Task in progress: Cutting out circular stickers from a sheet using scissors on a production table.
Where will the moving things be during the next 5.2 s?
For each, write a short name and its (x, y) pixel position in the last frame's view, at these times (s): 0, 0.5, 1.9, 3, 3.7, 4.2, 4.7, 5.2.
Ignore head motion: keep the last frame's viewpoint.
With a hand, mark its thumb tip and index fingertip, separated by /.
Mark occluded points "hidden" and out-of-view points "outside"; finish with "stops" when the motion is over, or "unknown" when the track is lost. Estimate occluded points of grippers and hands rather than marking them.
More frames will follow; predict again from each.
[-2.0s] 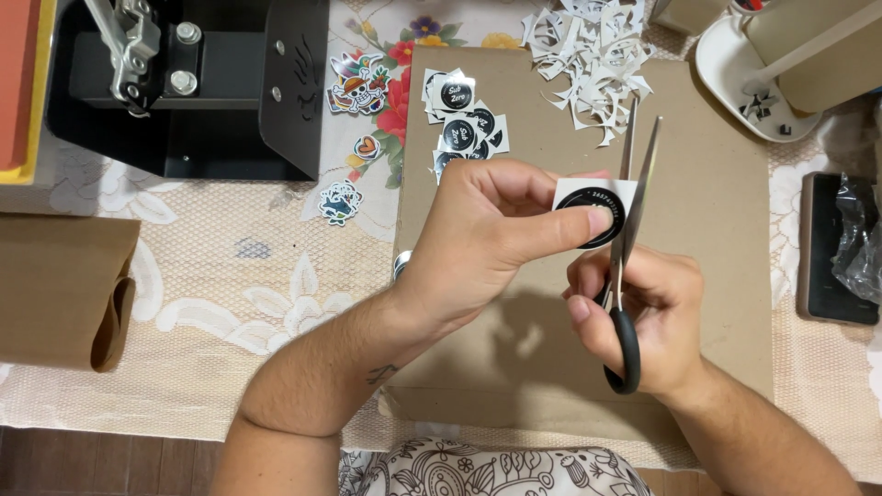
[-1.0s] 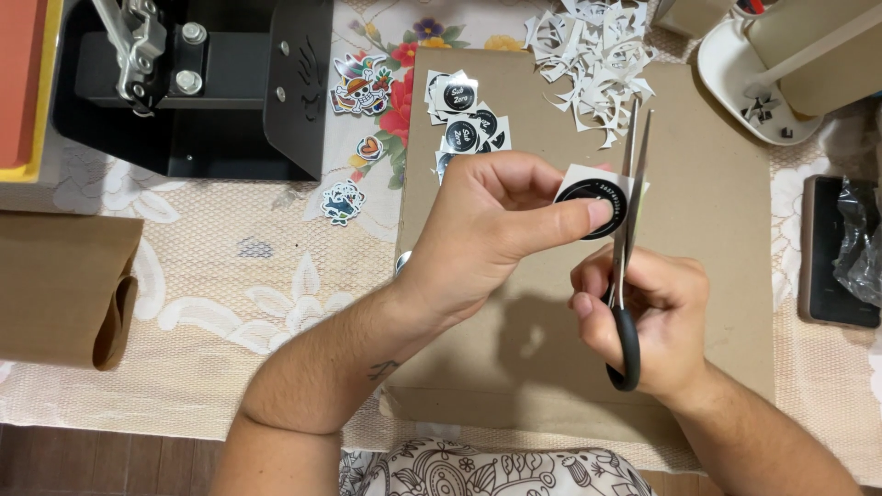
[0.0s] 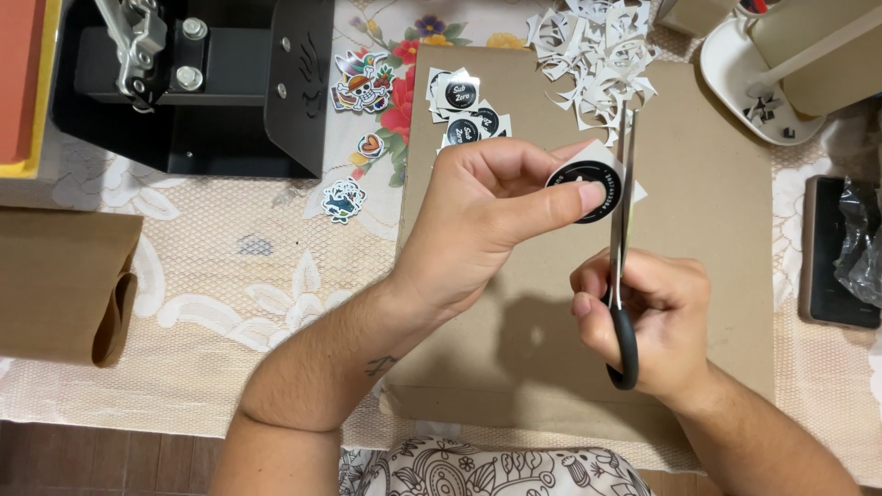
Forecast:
round black sticker: (584, 192) (591, 201) (583, 222) (600, 208) (599, 206) (599, 202) (593, 194) (592, 190)
left hand: (593, 195)/(585, 187) (599, 205)/(591, 197) (592, 227)/(575, 211) (616, 210)/(612, 225) (612, 210)/(615, 208) (611, 206)/(613, 208) (604, 201)/(610, 188) (601, 197)/(607, 187)

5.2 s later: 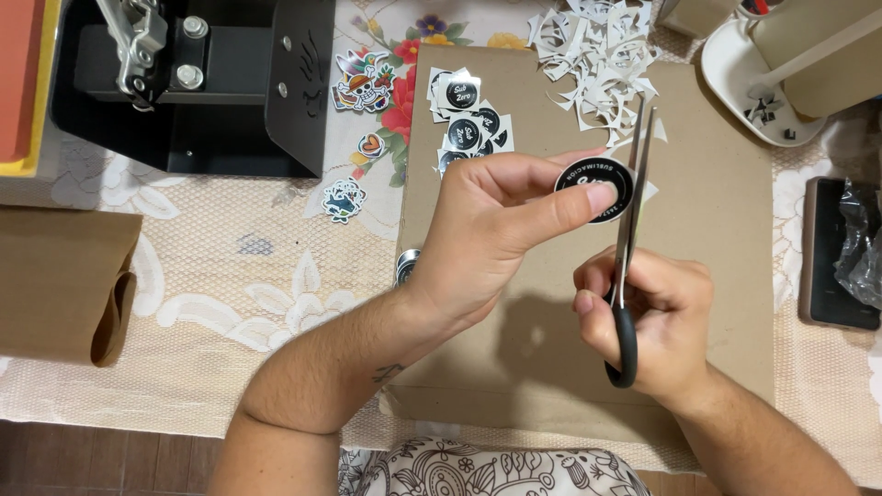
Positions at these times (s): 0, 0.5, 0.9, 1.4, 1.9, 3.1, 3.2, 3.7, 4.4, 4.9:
black-handled scissors: (622, 267) (619, 267) (616, 268) (622, 277) (624, 276) (658, 177) (659, 180) (613, 185) (644, 125) (628, 190)
round black sticker: (594, 190) (589, 184) (585, 179) (595, 209) (595, 212) (577, 181) (568, 189) (515, 227) (411, 283) (414, 277)
white paper offcut: hidden (662, 132) (654, 123) (661, 153) (671, 162) (607, 184) (599, 189) (543, 200) (599, 127) hidden
left hand: (603, 198)/(609, 187) (598, 191)/(599, 184) (594, 185)/(593, 173) (606, 214)/(601, 205) (605, 220)/(598, 214) (591, 189)/(581, 176) (582, 197)/(574, 183) (528, 236)/(520, 221) (416, 287)/(410, 255) (462, 144)/(456, 134)
right hand: (578, 292)/(591, 304) (576, 293)/(591, 305) (574, 294)/(589, 309) (580, 300)/(597, 310) (582, 300)/(597, 306) (607, 188)/(629, 192) (603, 193)/(626, 194) (557, 208)/(582, 205) (597, 123)/(619, 126) (586, 197)/(616, 171)

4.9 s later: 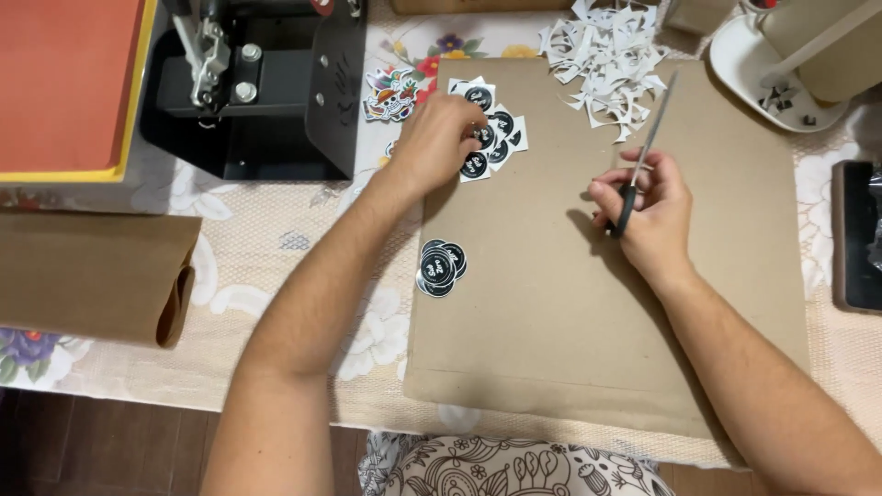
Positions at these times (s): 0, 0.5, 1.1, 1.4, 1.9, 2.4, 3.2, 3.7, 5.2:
black-handled scissors: (635, 176) (627, 175) (604, 190) (623, 187) (687, 140) (726, 149) (757, 144) (614, 225) (614, 226)
black sticker on white square backing: (482, 136) (470, 136) (561, 182) (578, 178) (618, 146) (609, 142) (614, 179) (570, 154) (565, 158)
left hand: (478, 145)/(473, 136) (469, 156)/(467, 122) (575, 196)/(570, 185) (593, 195)/(581, 171) (610, 113)/(619, 124) (594, 133)/(582, 160) (630, 184)/(632, 187) (582, 145)/(582, 167) (580, 149)/(575, 191)
right hand: (594, 185)/(623, 159) (591, 188)/(613, 165) (564, 204)/(592, 166) (581, 192)/(607, 161) (613, 163)/(656, 114) (641, 175)/(693, 132) (659, 163)/(718, 134) (553, 266)/(570, 271) (561, 252)/(581, 263)

